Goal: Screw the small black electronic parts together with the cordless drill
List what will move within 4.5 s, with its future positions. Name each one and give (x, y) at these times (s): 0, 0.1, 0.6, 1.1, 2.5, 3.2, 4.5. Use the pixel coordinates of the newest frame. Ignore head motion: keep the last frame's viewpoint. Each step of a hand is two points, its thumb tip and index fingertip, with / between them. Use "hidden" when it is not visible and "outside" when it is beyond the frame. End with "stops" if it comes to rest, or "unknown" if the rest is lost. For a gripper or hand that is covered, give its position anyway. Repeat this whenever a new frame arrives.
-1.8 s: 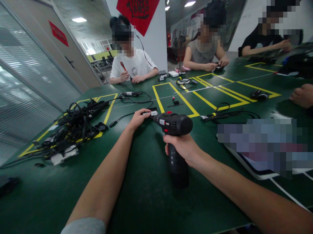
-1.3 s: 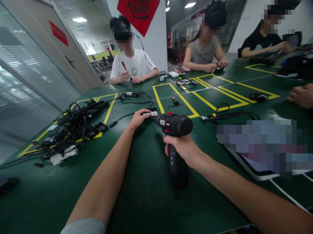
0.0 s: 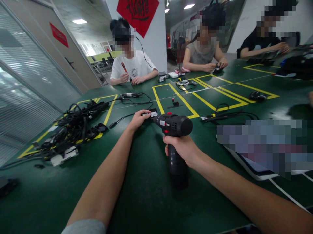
black cordless drill: (177, 136) (177, 137) (176, 137) (176, 137) (166, 149) (162, 160) (164, 166)
right hand: (163, 142)/(164, 141) (163, 142)/(164, 141) (163, 142)/(164, 141) (163, 142)/(164, 141) (155, 149)/(156, 137) (151, 166)/(158, 149) (158, 117)/(155, 113)

